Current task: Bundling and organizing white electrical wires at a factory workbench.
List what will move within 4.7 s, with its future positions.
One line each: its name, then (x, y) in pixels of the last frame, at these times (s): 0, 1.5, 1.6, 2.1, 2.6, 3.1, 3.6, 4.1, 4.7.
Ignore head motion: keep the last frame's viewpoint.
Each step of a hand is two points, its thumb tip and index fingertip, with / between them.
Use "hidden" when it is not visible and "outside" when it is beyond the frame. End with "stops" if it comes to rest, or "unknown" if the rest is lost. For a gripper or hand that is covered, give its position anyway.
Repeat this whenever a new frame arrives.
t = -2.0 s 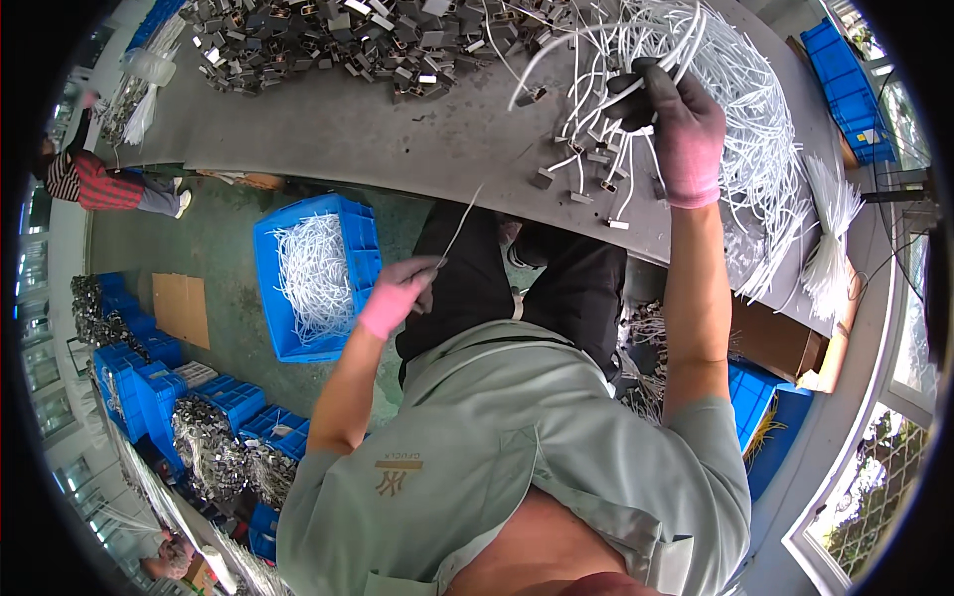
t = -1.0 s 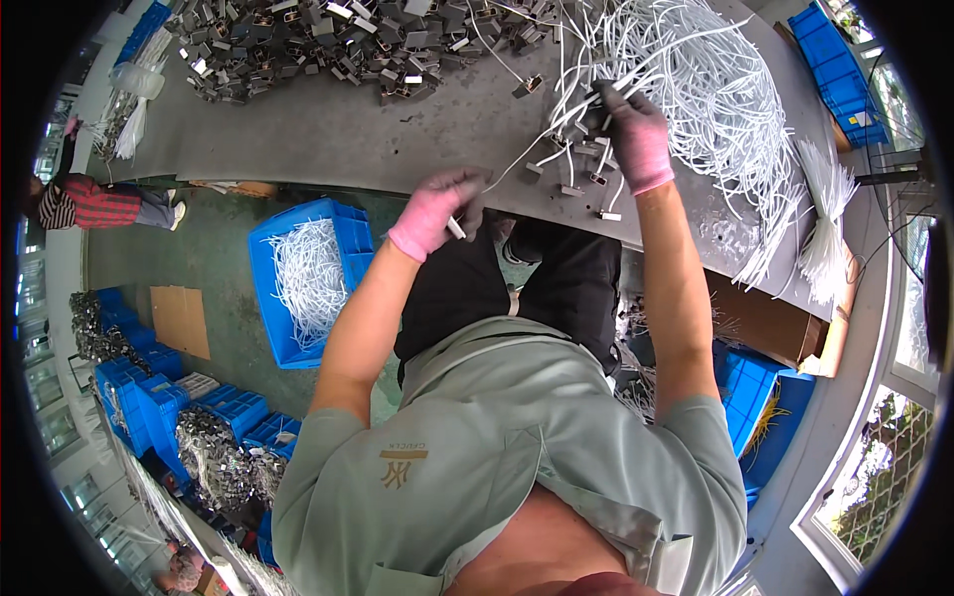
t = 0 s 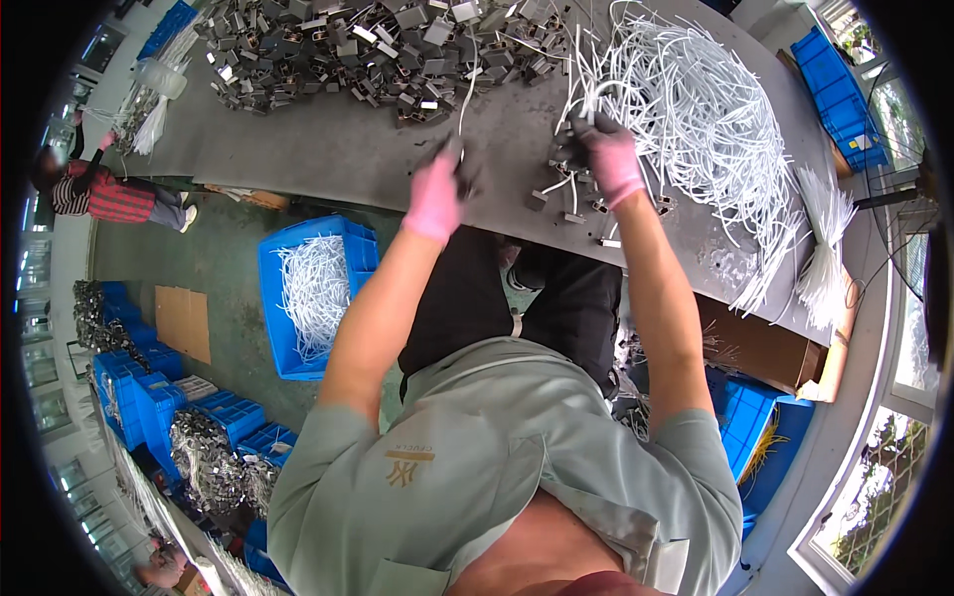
thin wire with metal housing: (461, 142) (437, 256) (445, 253) (493, 229) (533, 201) (533, 201) (533, 201) hidden hidden
thin wire with metal housing: hidden hidden hidden hidden hidden hidden (525, 69) (433, 166) (410, 246)
small bunch of white sleeves: (590, 104) (574, 95) (557, 113) (555, 147) (621, 110) (605, 103) (627, 109) (592, 102) (521, 102)
left hand: (470, 154)/(466, 139) (433, 255)/(436, 268) (442, 233)/(453, 245) (487, 159)/(520, 178) (558, 90)/(548, 78) (558, 54)/(564, 58) (543, 72)/(543, 74) (428, 186)/(433, 203) (389, 311)/(390, 334)
right hand: (577, 119)/(568, 120) (555, 112)/(543, 121) (528, 139)/(524, 152) (509, 183)/(514, 202) (599, 131)/(609, 144) (585, 129)/(590, 130) (615, 122)/(619, 129) (558, 116)/(542, 131) (466, 134)/(451, 131)

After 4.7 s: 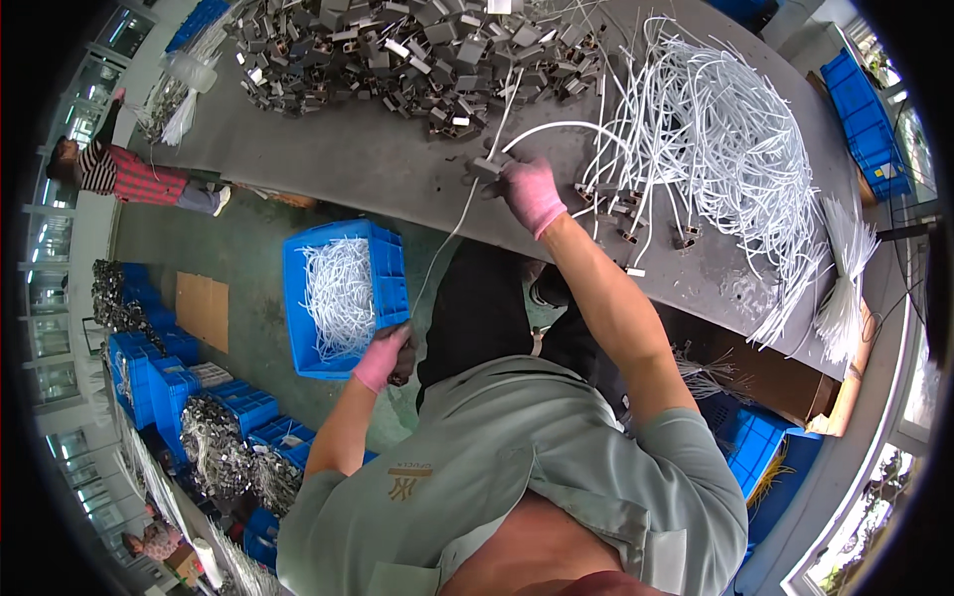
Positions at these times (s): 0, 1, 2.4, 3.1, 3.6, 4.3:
thin wire with metal housing: (435, 261) (457, 302) (497, 312) (459, 270) (479, 238) (473, 289)
small bunch of white sleeves: (552, 125) (595, 162) (589, 149) (641, 215) (677, 152) (585, 136)
left hand: (411, 324)/(410, 346) (388, 360)/(382, 375) (461, 316)/(461, 306) (481, 261)/(445, 276) (486, 245)/(470, 255) (472, 243)/(473, 248)
right hand: (496, 155)/(481, 150) (570, 160)/(551, 162) (569, 202)/(549, 206) (673, 180)/(648, 156) (647, 152)/(604, 146) (532, 193)/(511, 202)

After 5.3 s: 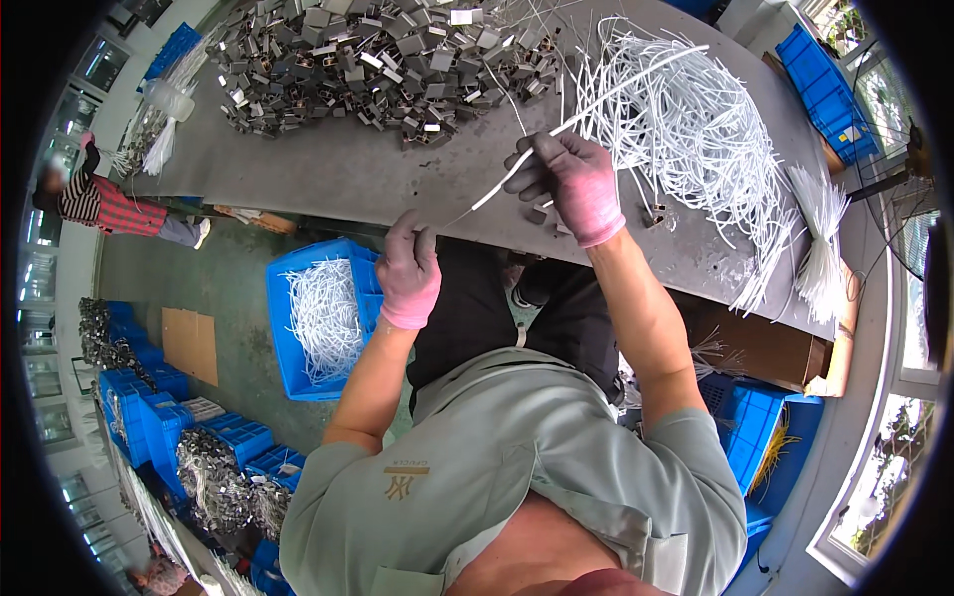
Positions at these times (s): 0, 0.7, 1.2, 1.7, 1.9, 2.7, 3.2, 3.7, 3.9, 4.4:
thin wire with metal housing: (444, 226) (429, 246) (444, 252) (507, 262) (544, 213) hidden hidden hidden hidden hidden
thin wire with metal housing: (520, 122) (520, 122) (520, 122) (520, 122) (520, 122) (520, 122) (439, 227) (424, 262) (425, 261) (432, 276)
small bunch of white sleeves: (574, 119) (524, 163) (493, 187) (559, 203) (574, 189) hidden hidden hidden hidden hidden
white sleeve tube: hidden hidden hidden hidden hidden (694, 218) (552, 148) (531, 98) (544, 97) (496, 133)
left hand: (427, 229)/(415, 214) (402, 255)/(403, 247) (436, 266)/(438, 275) (489, 274)/(490, 289) (534, 227)/(532, 231) (525, 134)/(528, 127) (427, 281)/(426, 301) (386, 364)/(376, 380) (380, 364)/(369, 378) (408, 319)/(403, 339)
right hand: (541, 133)/(523, 153) (650, 82)/(614, 71) (617, 21)/(591, 10) (724, 9)/(713, 5) (766, 53)/(755, 50) (687, 231)/(680, 236) (508, 176)/(496, 177) (490, 114)/(478, 113) (504, 104)/(494, 107) (459, 215)/(457, 217)

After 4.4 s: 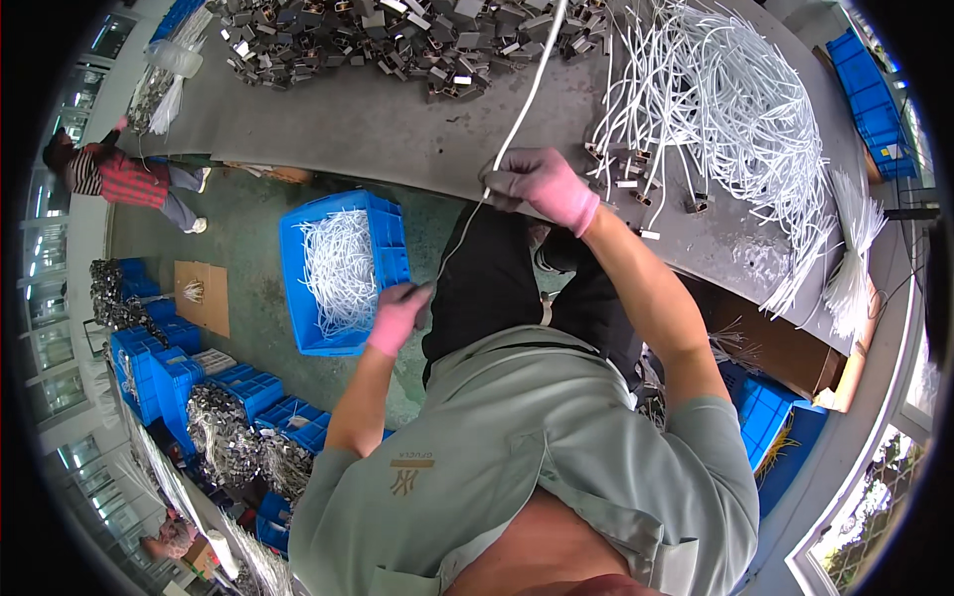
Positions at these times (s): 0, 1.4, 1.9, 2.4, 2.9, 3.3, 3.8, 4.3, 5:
thin wire with metal housing: (455, 250) (545, 175) (545, 175) (545, 175) (545, 175) hidden hidden hidden hidden
thin wire with metal housing: hidden hidden hidden hidden hidden hidden hidden (532, 47) (464, 195)
white sleeve tube: (534, 92) (589, 112) (589, 112) (589, 112) (589, 112) hidden hidden hidden hidden
small bunch of white sleeves: hidden hidden hidden (805, 209) (832, 222) (654, 133) (576, 97) (630, 109) (511, 59)
left hand: (426, 287)/(420, 308) (398, 252)/(402, 248) (428, 250)/(429, 246) (420, 257)/(421, 253) (472, 227)/(467, 217) (626, 190)/(619, 176) (578, 125)/(598, 120) (529, 26)/(527, 25) (429, 251)/(428, 269)
right hand: (488, 182)/(485, 184) (759, 140)/(751, 155) (741, 139)/(740, 156) (807, 196)/(800, 198) (813, 227)/(808, 221) (648, 142)/(644, 145) (560, 171)/(553, 178) (624, 143)/(615, 149) (493, 85)/(480, 84)

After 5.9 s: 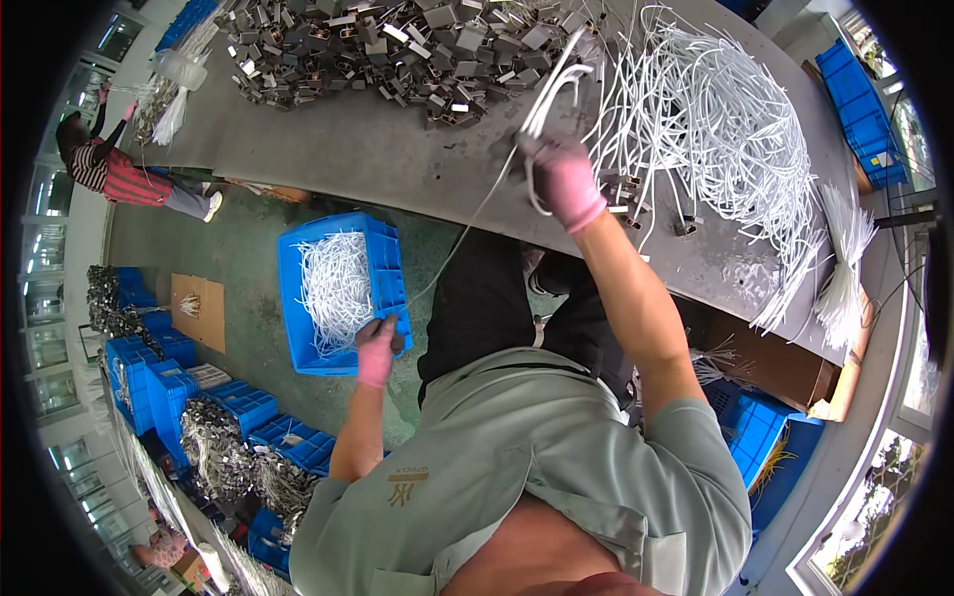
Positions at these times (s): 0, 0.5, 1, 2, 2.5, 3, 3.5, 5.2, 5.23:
thin wire with metal housing: (455, 250) (462, 240) (546, 199) hidden hidden hidden hidden hidden hidden
thin wire with metal housing: hidden hidden hidden (486, 183) (459, 244) (455, 258) (461, 254) (431, 212) (440, 212)
small bunch of white sleeves: (543, 107) (554, 130) (603, 109) (563, 117) (520, 104) (547, 93) (562, 104) (555, 166) (558, 166)
left hand: (394, 318)/(392, 338) (452, 250)/(462, 245) (540, 147)/(535, 140) (470, 203)/(468, 198) (405, 330)/(401, 334) (380, 345)/(376, 349) (380, 314)/(381, 316) (384, 236)/(387, 232) (389, 234)/(391, 231)
right hand: (520, 135)/(504, 133) (523, 169)/(520, 175) (594, 127)/(591, 142) (534, 132)/(532, 133) (501, 112)/(489, 115) (539, 84)/(527, 90) (549, 120)/(531, 120) (545, 159)/(537, 162) (544, 163)/(536, 166)

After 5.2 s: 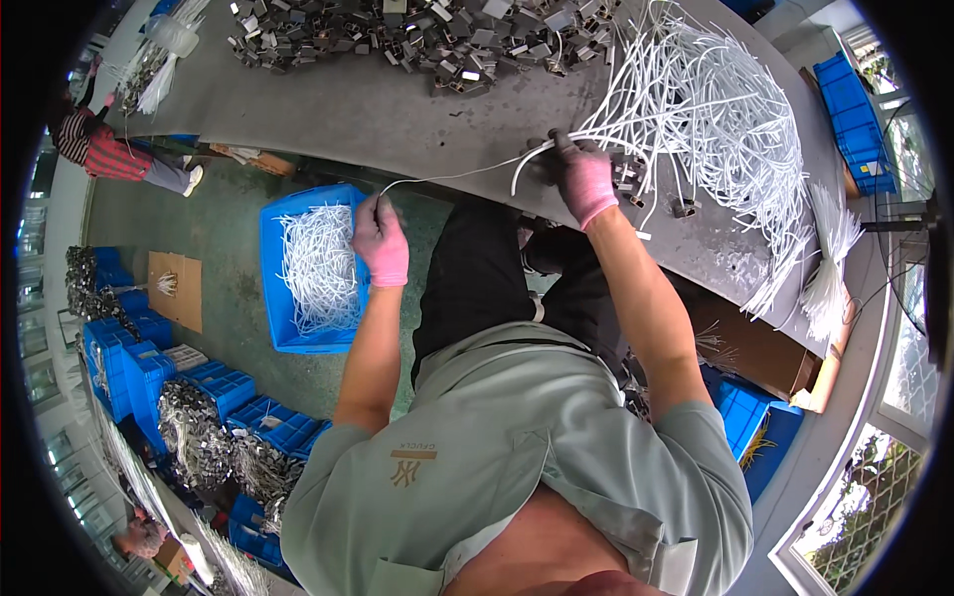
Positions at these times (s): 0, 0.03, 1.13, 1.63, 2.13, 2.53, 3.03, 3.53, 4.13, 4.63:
thin wire with metal housing: (432, 179) (442, 179) (522, 195) (534, 190) (595, 145) (544, 173) (544, 173) (544, 173) (544, 173) hidden
thin wire with metal housing: hidden hidden hidden hidden hidden hidden hidden (560, 58) (492, 142) (465, 194)
small bunch of white sleeves: (566, 139) (570, 139) (624, 134) (598, 139) (628, 110) hidden hidden hidden hidden hidden
small bunch of white sleeves: hidden hidden hidden hidden hidden hidden hidden (721, 168) (690, 179) (550, 86)
left hand: (385, 199)/(387, 196) (390, 198)/(392, 195) (510, 191)/(527, 199) (537, 160)/(551, 160) (603, 126)/(588, 114) (469, 204)/(464, 189) (413, 211)/(412, 205) (570, 47)/(567, 49) (487, 187)/(488, 194) (457, 262)/(448, 287)
right hand: (558, 131)/(548, 134) (557, 135)/(546, 138) (609, 140)/(595, 148) (566, 162)/(570, 185) (632, 128)/(626, 141) (744, 117)/(740, 130) (717, 168)/(727, 177) (716, 178)/(719, 176) (703, 184)/(695, 175) (532, 108)/(521, 100)

